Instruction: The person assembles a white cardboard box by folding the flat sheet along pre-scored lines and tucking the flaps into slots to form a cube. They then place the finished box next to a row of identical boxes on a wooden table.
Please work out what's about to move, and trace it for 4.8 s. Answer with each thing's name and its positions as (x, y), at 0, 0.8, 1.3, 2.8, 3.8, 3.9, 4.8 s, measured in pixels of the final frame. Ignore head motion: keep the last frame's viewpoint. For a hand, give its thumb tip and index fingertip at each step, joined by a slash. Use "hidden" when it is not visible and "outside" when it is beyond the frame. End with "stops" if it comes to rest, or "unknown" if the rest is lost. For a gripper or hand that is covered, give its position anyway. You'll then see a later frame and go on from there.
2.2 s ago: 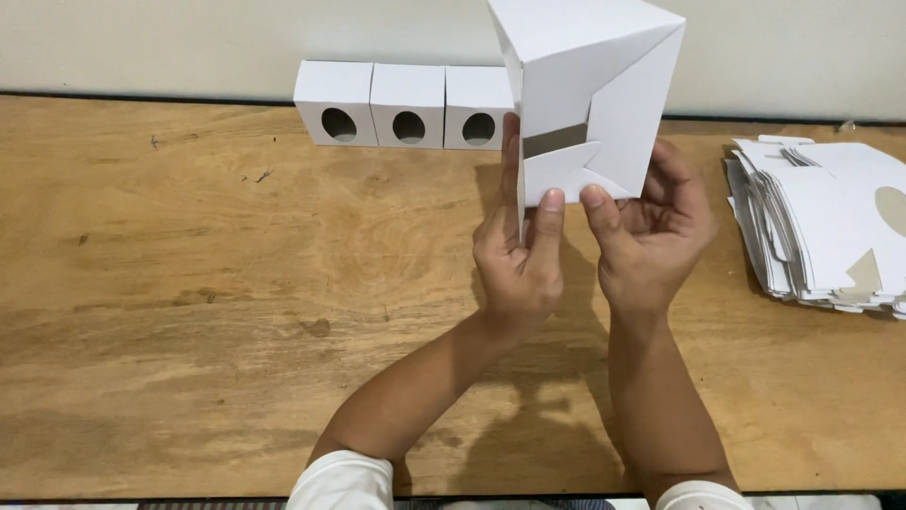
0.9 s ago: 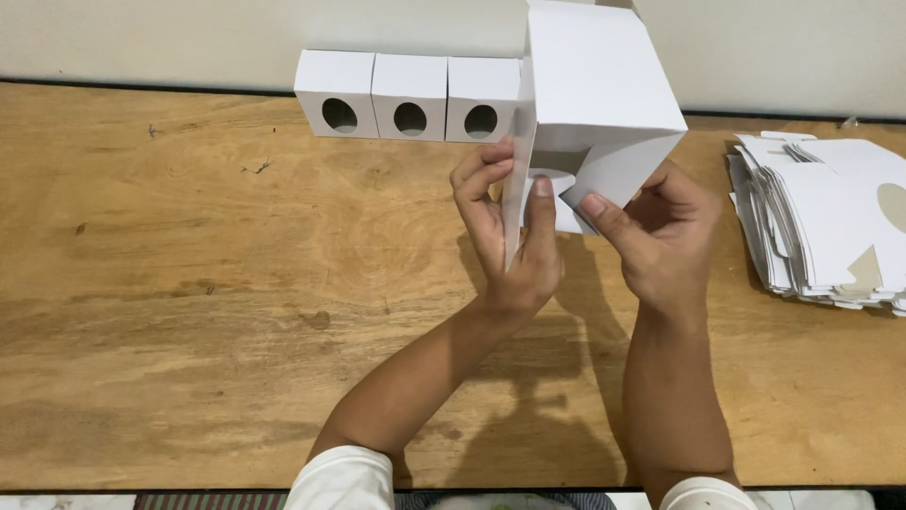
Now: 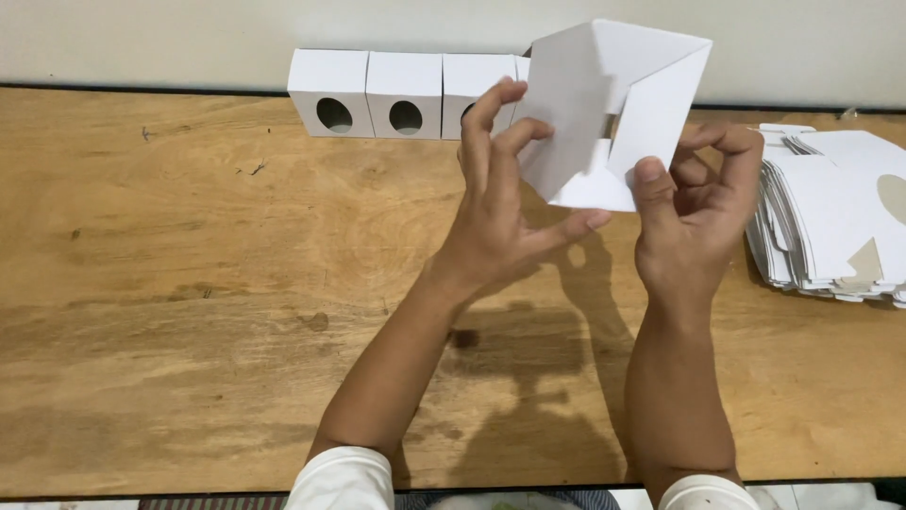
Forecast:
white cardboard box with oval window: (612, 113) (591, 139) (593, 149) (603, 120) (572, 189) (576, 192) (588, 182)
left hand: (606, 218)/(549, 132) (564, 194)/(574, 166) (568, 179)/(578, 165) (555, 177)/(550, 162) (545, 217)/(515, 115) (543, 222)/(526, 117) (573, 258)/(567, 151)
right hand: (649, 155)/(690, 151) (662, 180)/(646, 141) (618, 175)/(621, 169) (619, 200)/(637, 177) (605, 179)/(642, 136) (606, 188)/(632, 143) (651, 191)/(644, 155)

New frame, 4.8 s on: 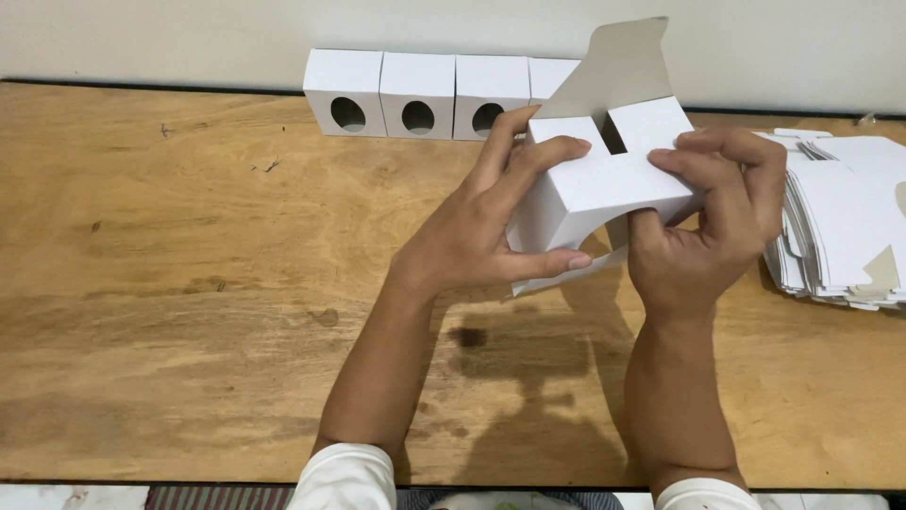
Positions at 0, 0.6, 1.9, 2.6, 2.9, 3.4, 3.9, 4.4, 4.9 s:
white cardboard box with oval window: (602, 184) (596, 183) (591, 197) (589, 210) (587, 192) (603, 141) (588, 146) stops
left hand: (585, 259)/(582, 152) (580, 260)/(573, 134) (567, 276)/(555, 118) (568, 275)/(569, 171) (588, 250)/(594, 179) (581, 193)/(590, 161) (583, 197)/(590, 188) (563, 187)/(573, 181) (558, 181)/(573, 172)
right hand: (664, 194)/(658, 158) (641, 180)/(656, 160) (683, 197)/(733, 126) (677, 200)/(670, 196) (651, 189)/(647, 135) (618, 194)/(642, 166) (613, 188)/(618, 183) (623, 187)/(630, 177) (631, 180)/(635, 170)

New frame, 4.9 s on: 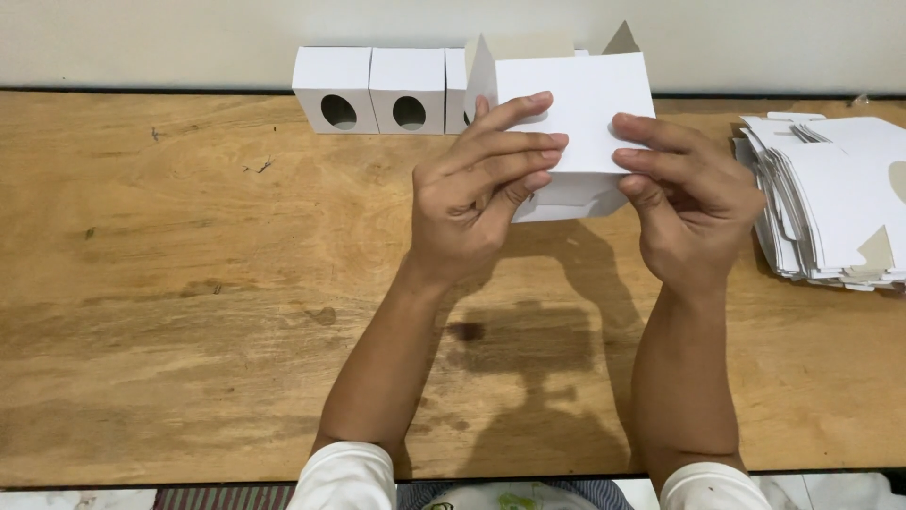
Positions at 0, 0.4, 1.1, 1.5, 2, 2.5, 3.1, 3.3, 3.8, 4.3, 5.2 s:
white cardboard box with oval window: (569, 130) (571, 135) (561, 147) (562, 146) (585, 120) (585, 120) (577, 127) (582, 124) (587, 119) (567, 132) (576, 133)
left hand: (545, 171)/(560, 161) (563, 174)/(564, 141) (568, 207)/(562, 119) (564, 210)/(507, 138) (544, 164)/(529, 161) (569, 176)/(573, 156) (551, 156)/(556, 151) (558, 163)/(553, 146) (569, 184)/(537, 125) (558, 180)/(540, 90) (565, 188)/(542, 93)
right hand: (620, 168)/(623, 157) (573, 190)/(607, 138) (555, 211)/(603, 125) (564, 215)/(620, 118) (570, 191)/(646, 106) (576, 187)/(635, 108) (597, 174)/(638, 104) (603, 166)/(645, 103) (608, 165)/(653, 110) (599, 188)/(622, 135) (598, 176)/(629, 140)

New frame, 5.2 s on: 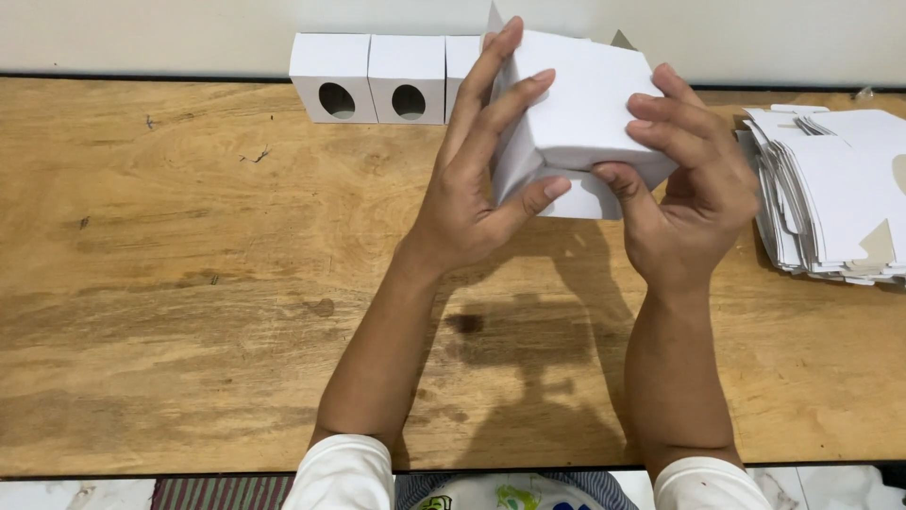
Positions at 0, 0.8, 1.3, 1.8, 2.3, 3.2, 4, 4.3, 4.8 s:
white cardboard box with oval window: (580, 120) (628, 91) (618, 90) (631, 87) (616, 84) (598, 89) (574, 134) (560, 152) (558, 149)
left hand: (568, 177)/(546, 78) (584, 167)/(528, 112) (569, 165)/(521, 106) (562, 164)/(518, 101) (543, 171)/(543, 128) (539, 194)/(536, 180) (587, 207)/(581, 150) (580, 202)/(596, 176) (560, 195)/(566, 177)
right hand: (602, 165)/(634, 129) (663, 116)/(710, 92) (671, 127)/(704, 83) (705, 159)/(737, 71) (653, 170)/(666, 140) (647, 172)/(659, 145) (592, 208)/(592, 169) (605, 204)/(591, 186) (610, 178)/(614, 162)

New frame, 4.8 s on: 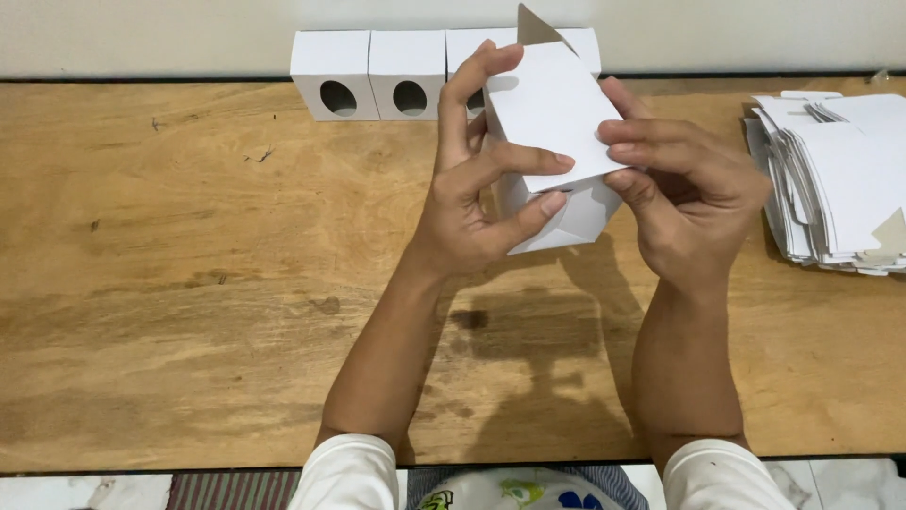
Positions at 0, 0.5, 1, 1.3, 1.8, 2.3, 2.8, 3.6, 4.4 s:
white cardboard box with oval window: (556, 142) (556, 112) (579, 104) (592, 87) (582, 104) (582, 74) (605, 66) (614, 64) (624, 76)
left hand: (559, 189)/(565, 171) (541, 181)/(503, 159) (560, 159)/(567, 147) (565, 165)/(566, 154) (589, 187)/(581, 165) (586, 189)/(518, 101) (585, 167)/(601, 142) (559, 143)/(557, 128) (578, 158)/(602, 149)
right hand: (609, 170)/(614, 154) (609, 153)/(614, 136) (618, 148)/(630, 139) (670, 137)/(711, 91) (647, 163)/(676, 127) (648, 151)/(660, 119) (610, 175)/(643, 150) (666, 137)/(673, 101) (627, 162)/(629, 152)

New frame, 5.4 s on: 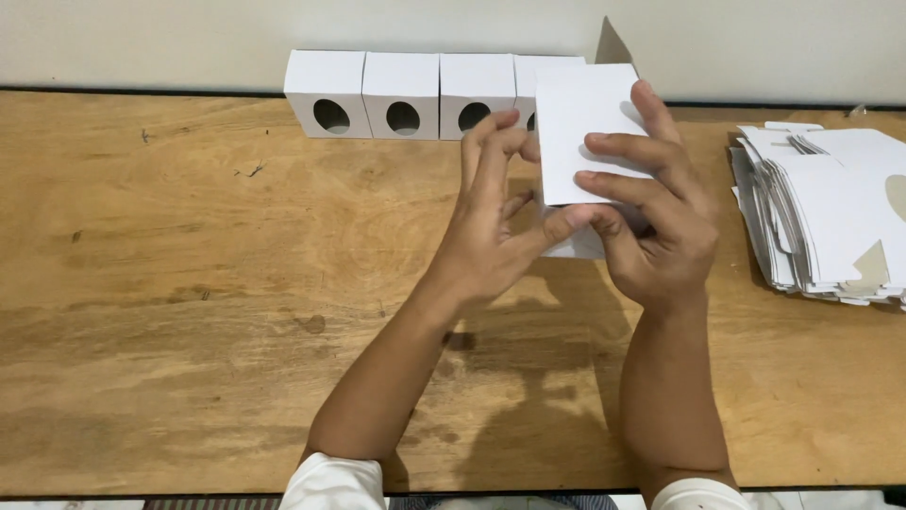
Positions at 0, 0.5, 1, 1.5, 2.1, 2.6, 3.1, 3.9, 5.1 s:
white cardboard box with oval window: (592, 153) (571, 167) (562, 117) (553, 149) (568, 140) (568, 146) (574, 144) (560, 158) (548, 131)
left hand: (582, 211)/(547, 156) (557, 199)/(575, 175) (523, 199)/(508, 196) (538, 218)/(482, 131) (573, 257)/(534, 144) (580, 270)/(540, 144) (590, 263)/(555, 134) (553, 191)/(543, 194) (531, 185)/(532, 203)
right hand: (585, 208)/(584, 179) (622, 199)/(650, 209) (626, 212)/(632, 139) (614, 273)/(618, 198) (590, 232)/(621, 166) (576, 240)/(618, 156) (600, 220)/(580, 187) (589, 185)/(584, 170) (593, 166)/(585, 184)

